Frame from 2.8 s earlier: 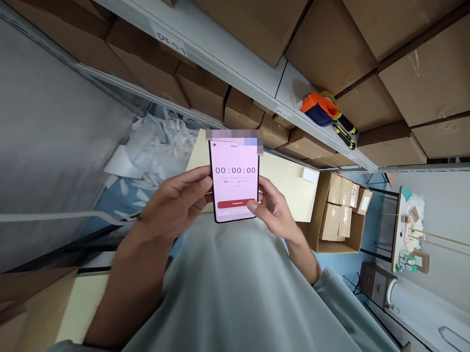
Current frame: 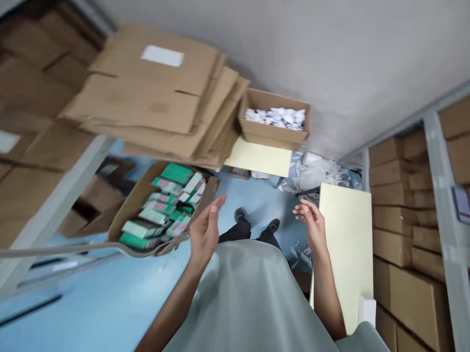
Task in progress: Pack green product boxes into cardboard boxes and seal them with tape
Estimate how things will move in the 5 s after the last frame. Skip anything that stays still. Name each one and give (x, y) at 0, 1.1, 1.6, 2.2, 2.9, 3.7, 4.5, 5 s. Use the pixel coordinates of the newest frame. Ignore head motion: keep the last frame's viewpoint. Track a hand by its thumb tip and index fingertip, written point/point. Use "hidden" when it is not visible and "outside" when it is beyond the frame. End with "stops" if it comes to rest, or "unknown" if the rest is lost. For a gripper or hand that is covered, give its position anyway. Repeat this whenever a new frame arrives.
green and pink product box: (167, 186) (167, 186) (162, 206) (185, 205) (121, 189) (308, 203) (327, 238) (334, 238)
left hand: (203, 209)/(213, 201) (36, 250)/(59, 246) (132, 231)/(145, 225) (152, 227)/(162, 221) outside (319, 228)/(318, 214) (385, 253)/(391, 248) (370, 244)/(357, 240)
right hand: (304, 206)/(300, 203) (67, 212)/(78, 207) (119, 216)/(111, 212) (132, 219)/(129, 215) outside (343, 302)/(352, 282) (343, 251)/(345, 258) (360, 247)/(352, 245)

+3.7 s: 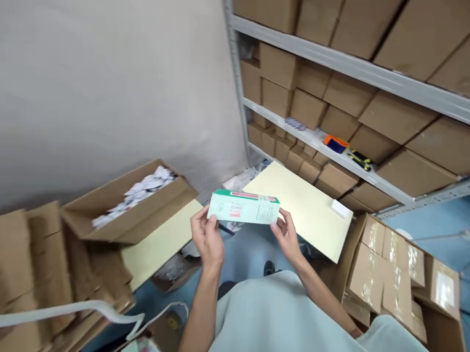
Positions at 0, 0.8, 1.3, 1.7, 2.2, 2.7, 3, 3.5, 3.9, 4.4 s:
green and pink product box: (244, 208) (287, 206) (291, 200) (286, 203) (291, 202) (288, 199) (287, 198) (284, 197) (285, 198) (281, 198)
left hand: (214, 216)/(207, 210) (294, 176)/(294, 171) (287, 182)/(287, 187) (291, 192)/(286, 189) (288, 189)/(287, 192) (285, 189)/(281, 188) (281, 184)/(279, 186) (279, 187)/(277, 188) (279, 184)/(277, 186) (279, 191)/(275, 186)
right hand: (271, 225)/(273, 211) (283, 202)/(292, 203) (287, 189)/(288, 193) (298, 177)/(307, 177) (305, 178)/(309, 179) (296, 175)/(305, 177) (293, 172)/(300, 173) (289, 173)/(300, 172) (291, 174)/(300, 173) (287, 175)/(300, 174)

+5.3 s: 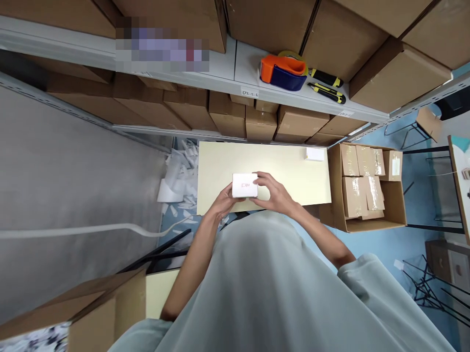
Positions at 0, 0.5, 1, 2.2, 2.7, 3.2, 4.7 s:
green and pink product box: (245, 186) (248, 195) (262, 174) (223, 171) (212, 164) (213, 160) (213, 160)
left hand: (247, 198)/(244, 180) (247, 195)/(246, 175) (250, 196)/(252, 188) (214, 185)/(212, 187) (203, 176)/(202, 178) (148, 216)/(154, 216) outside
right hand: (252, 199)/(251, 185) (254, 212)/(252, 208) (270, 157)/(273, 154) (220, 159)/(226, 152) (208, 158)/(214, 146) (184, 186)/(192, 165) outside

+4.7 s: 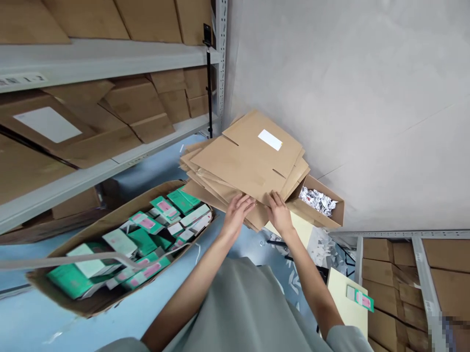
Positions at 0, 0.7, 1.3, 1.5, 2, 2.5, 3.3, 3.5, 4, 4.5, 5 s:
brown cardboard shipping box: (251, 156) (255, 143) (265, 152) (316, 169) (397, 342) outside outside outside outside outside outside
left hand: (249, 200)/(243, 195) (251, 193)/(246, 186) (255, 189)/(246, 187) (287, 194)/(280, 190) (370, 295)/(364, 283) outside/(390, 344) outside outside outside outside outside
right hand: (267, 206)/(264, 195) (302, 192)/(296, 178) (275, 228)/(279, 214) (332, 243)/(339, 233) outside outside outside outside outside outside outside

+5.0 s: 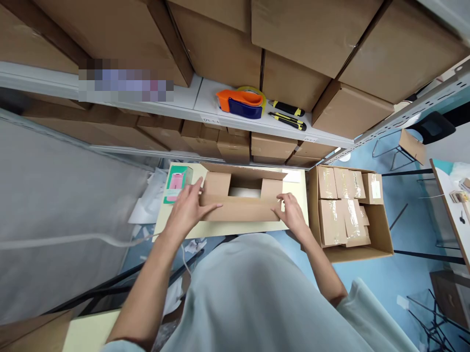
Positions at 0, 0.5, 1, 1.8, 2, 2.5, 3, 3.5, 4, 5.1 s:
orange and blue tape dispenser: (241, 103) (241, 103) (241, 103) (241, 103) (241, 103) (241, 103) (241, 103) (241, 103) (232, 99) (226, 171)
left hand: (221, 204)/(204, 181) (220, 200)/(215, 177) (216, 194)/(212, 187) (217, 200)/(209, 191) (217, 199)/(209, 190) (218, 200)/(210, 191) (214, 193)/(209, 184) (219, 132)/(217, 121) (218, 112)/(211, 97) (169, 188)/(151, 182)
right hand: (272, 208)/(275, 195) (272, 197)/(280, 182) (272, 198)/(277, 193) (272, 202)/(277, 195) (272, 202)/(276, 194) (275, 200)/(275, 192) (271, 197)/(272, 189) (245, 132)/(246, 120) (236, 110)/(240, 100) (217, 196)/(233, 174)

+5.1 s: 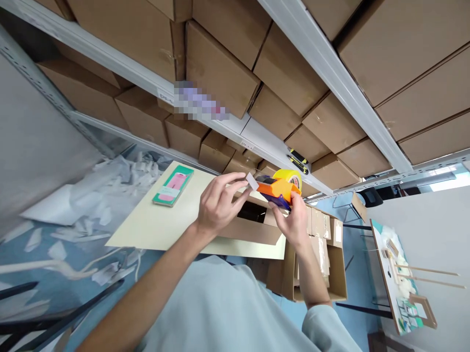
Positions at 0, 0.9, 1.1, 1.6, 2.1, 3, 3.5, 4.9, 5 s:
brown cardboard shipping box: (250, 220) (250, 220) (250, 220) (250, 220) (250, 220) (239, 227) (245, 224) (248, 226) (249, 227)
orange and blue tape dispenser: (281, 189) (252, 212) (253, 210) (249, 207) (243, 207) (238, 212) (238, 213) (260, 220) (261, 220)
left hand: (247, 190)/(244, 183) (202, 195)/(200, 185) (195, 197)/(196, 190) (193, 205)/(196, 204) (208, 208)/(209, 208) (213, 215)/(210, 205) (232, 232)/(236, 199) (235, 233)/(242, 206) (242, 236)/(246, 203)
right hand: (272, 203)/(282, 192) (249, 222)/(263, 217) (249, 218)/(265, 214) (241, 211)/(261, 213) (235, 210)/(252, 211) (227, 216)/(249, 215) (226, 220)/(250, 217) (256, 226)/(268, 225) (256, 226)/(268, 224)

